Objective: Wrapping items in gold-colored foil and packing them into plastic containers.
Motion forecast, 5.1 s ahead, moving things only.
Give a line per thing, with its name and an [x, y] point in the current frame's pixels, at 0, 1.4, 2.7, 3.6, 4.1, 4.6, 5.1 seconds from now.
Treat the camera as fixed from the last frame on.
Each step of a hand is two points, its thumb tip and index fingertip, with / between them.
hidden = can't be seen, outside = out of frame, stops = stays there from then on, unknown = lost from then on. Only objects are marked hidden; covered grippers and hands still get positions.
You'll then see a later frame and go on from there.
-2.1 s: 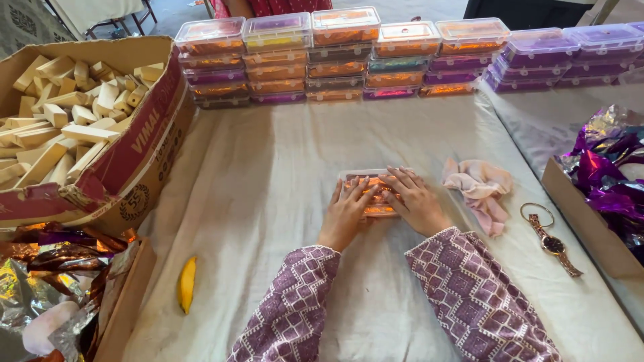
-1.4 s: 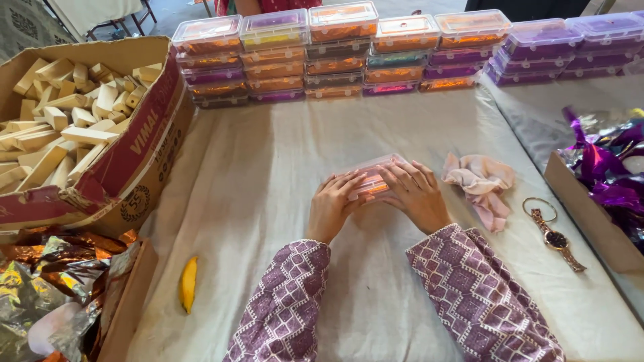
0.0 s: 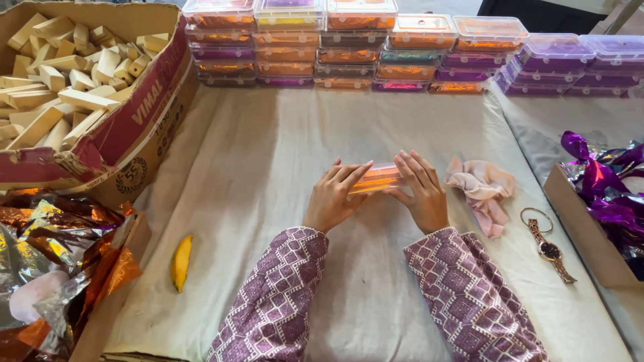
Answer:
clear plastic container of orange-gold foil-wrapped bars: [376, 179] [379, 179] [381, 192] stops
pink cloth: [483, 189] [483, 189] [396, 194] [381, 197] [360, 199] [372, 182] [398, 186]
left hand: [367, 193]/[372, 160] [367, 194]/[372, 160] [364, 213]/[343, 165] [363, 221]/[345, 167] [359, 218]/[347, 167] [367, 221]/[346, 166] [368, 222]/[346, 166]
right hand: [388, 189]/[397, 157] [391, 190]/[411, 190] [370, 206]/[361, 196] [372, 202]/[364, 179] [357, 211]/[351, 200] [361, 200]/[365, 179] [391, 194]/[396, 191]

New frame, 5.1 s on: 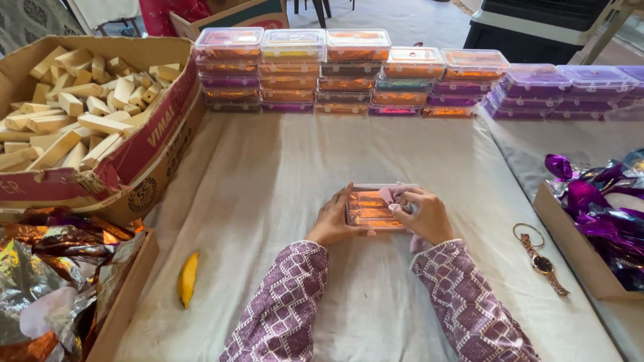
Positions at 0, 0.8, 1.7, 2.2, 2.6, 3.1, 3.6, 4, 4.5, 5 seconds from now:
pink cloth: [399, 200] [372, 200] [393, 195] [370, 202] [366, 203] [384, 199] [400, 191] [382, 193] [361, 208] [442, 234]
right hand: [393, 208]/[397, 205] [369, 214]/[369, 188] [388, 206]/[383, 183] [366, 216]/[367, 193] [362, 219]/[362, 190] [382, 215]/[381, 191] [395, 203]/[396, 179] [385, 207]/[378, 181] [359, 220]/[355, 194] [439, 194]/[428, 181]

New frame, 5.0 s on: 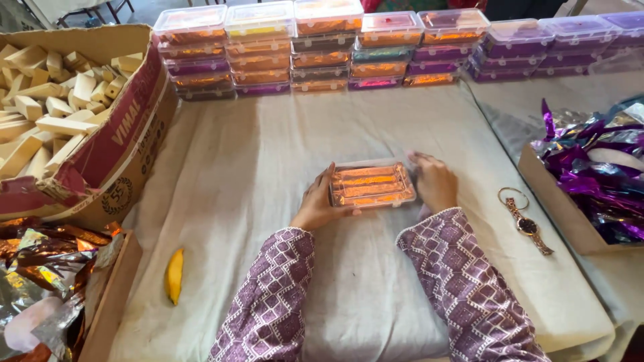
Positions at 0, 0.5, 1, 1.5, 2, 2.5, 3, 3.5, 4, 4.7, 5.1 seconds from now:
clear plastic container of orange-gold foil-wrapped bars: [372, 185] [368, 184] [371, 174] [344, 159] [352, 158] [354, 148] [415, 91] [418, 12] [392, 8] [387, 20] [387, 20]
pink cloth: [427, 206] [431, 188] stops
left hand: [358, 213]/[330, 162] [353, 196]/[321, 165] [351, 179]/[330, 150] [323, 165]/[303, 152] [319, 166]/[308, 159] [296, 164]/[303, 158] [375, 179]/[369, 157] [372, 187]/[367, 166] [373, 179]/[367, 163] [375, 186]/[369, 170] [379, 193]/[374, 175]
right hand: [420, 167]/[409, 155] [393, 166]/[396, 156] [399, 161]/[400, 149] [356, 190]/[362, 162] [359, 184]/[356, 163] [365, 170]/[363, 147] [415, 114]/[417, 91] [410, 33]/[410, 11] [387, 27]/[386, 9] [364, 68]/[365, 25] [400, 59]/[403, 9]

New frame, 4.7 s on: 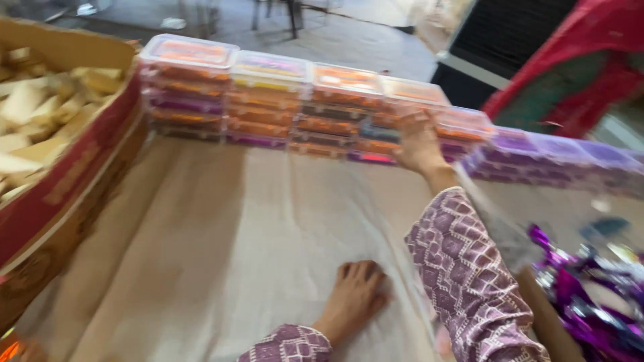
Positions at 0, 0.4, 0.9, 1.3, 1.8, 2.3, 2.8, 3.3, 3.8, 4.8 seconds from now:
left hand: [389, 300]/[384, 277] [393, 312]/[390, 287] [396, 332]/[399, 313] outside/[411, 357] stops
right hand: [391, 151]/[403, 111] [477, 197]/[504, 152] [435, 320]/[443, 289] [432, 316]/[435, 293] [431, 315]/[434, 291] [429, 313]/[432, 289] [428, 316]/[432, 290] [428, 315]/[432, 291] [428, 317]/[432, 292] [436, 314]/[440, 289]

